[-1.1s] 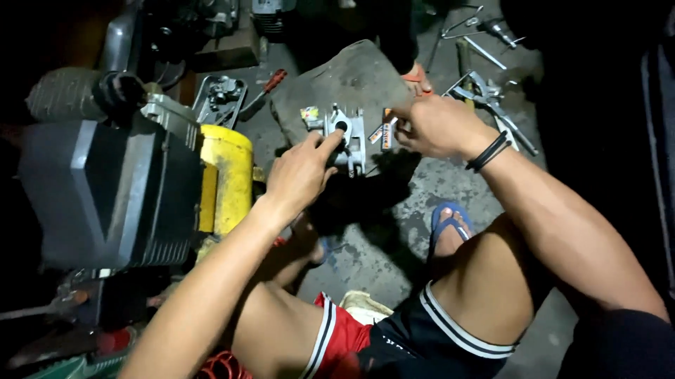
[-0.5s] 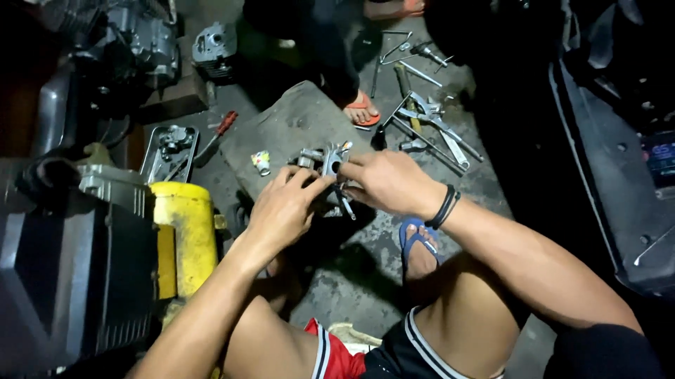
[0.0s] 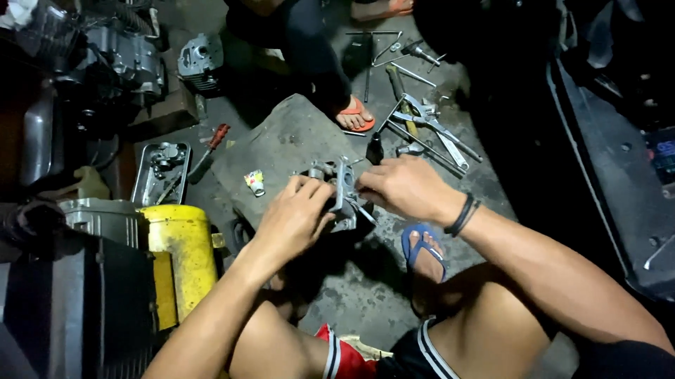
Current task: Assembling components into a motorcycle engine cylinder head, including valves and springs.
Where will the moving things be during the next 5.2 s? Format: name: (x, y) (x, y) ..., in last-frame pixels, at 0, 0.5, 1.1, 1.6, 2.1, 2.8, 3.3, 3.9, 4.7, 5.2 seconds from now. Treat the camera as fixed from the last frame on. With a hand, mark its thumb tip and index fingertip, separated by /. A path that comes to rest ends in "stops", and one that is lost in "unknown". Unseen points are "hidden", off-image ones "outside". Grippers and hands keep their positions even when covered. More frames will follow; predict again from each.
silver engine cylinder head: (337, 194) (320, 185) (317, 184) (325, 183) (329, 185) (326, 186) (323, 185) (321, 187) (303, 191) (300, 194)
thin metal bolt: hidden hidden hidden (348, 166) (348, 176) (353, 174) (350, 182) (352, 184) hidden hidden
left hand: (329, 217)/(331, 193) (321, 206)/(312, 182) (311, 204)/(315, 190) (312, 202)/(324, 191) (317, 204)/(330, 198) (312, 202)/(326, 196) (314, 201)/(320, 195) (318, 207)/(314, 189) (305, 223)/(269, 164) (317, 220)/(273, 174)
right hand: (363, 193)/(370, 187) (358, 195)/(362, 187) (362, 175)/(367, 180) (355, 173)/(363, 168) (365, 175)/(364, 176) (359, 177)/(366, 169) (363, 176)/(369, 178) (357, 182)/(375, 198) (332, 183)/(331, 184) (318, 188)/(328, 189)

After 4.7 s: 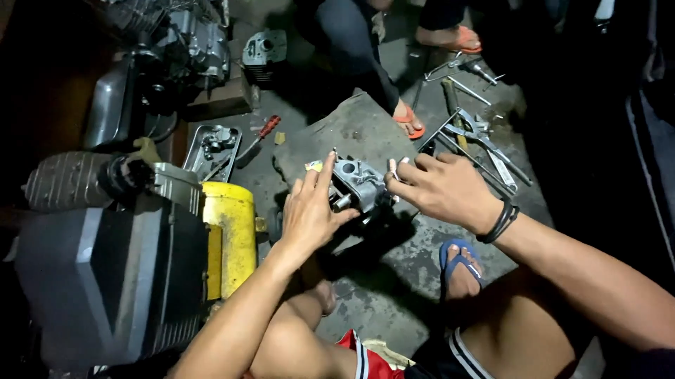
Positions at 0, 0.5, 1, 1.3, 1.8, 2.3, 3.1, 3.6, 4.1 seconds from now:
silver engine cylinder head: (356, 184) (353, 187) (383, 185) (390, 187) (390, 187) (388, 188) (385, 187) stops
left hand: (354, 215)/(328, 154) (368, 213)/(327, 165) (397, 217)/(362, 157) (401, 220)/(373, 159) (400, 221)/(376, 159) (396, 223)/(372, 161) (396, 221)/(367, 162) (393, 218)/(363, 160) (391, 218)/(362, 158)
right hand: (397, 176)/(395, 177) (383, 180)/(390, 182) (419, 173)/(433, 190) (426, 175)/(432, 190) (425, 186)/(437, 191) (420, 188)/(437, 194) (418, 189)/(434, 212) (421, 183)/(425, 186) (415, 188)/(426, 198)

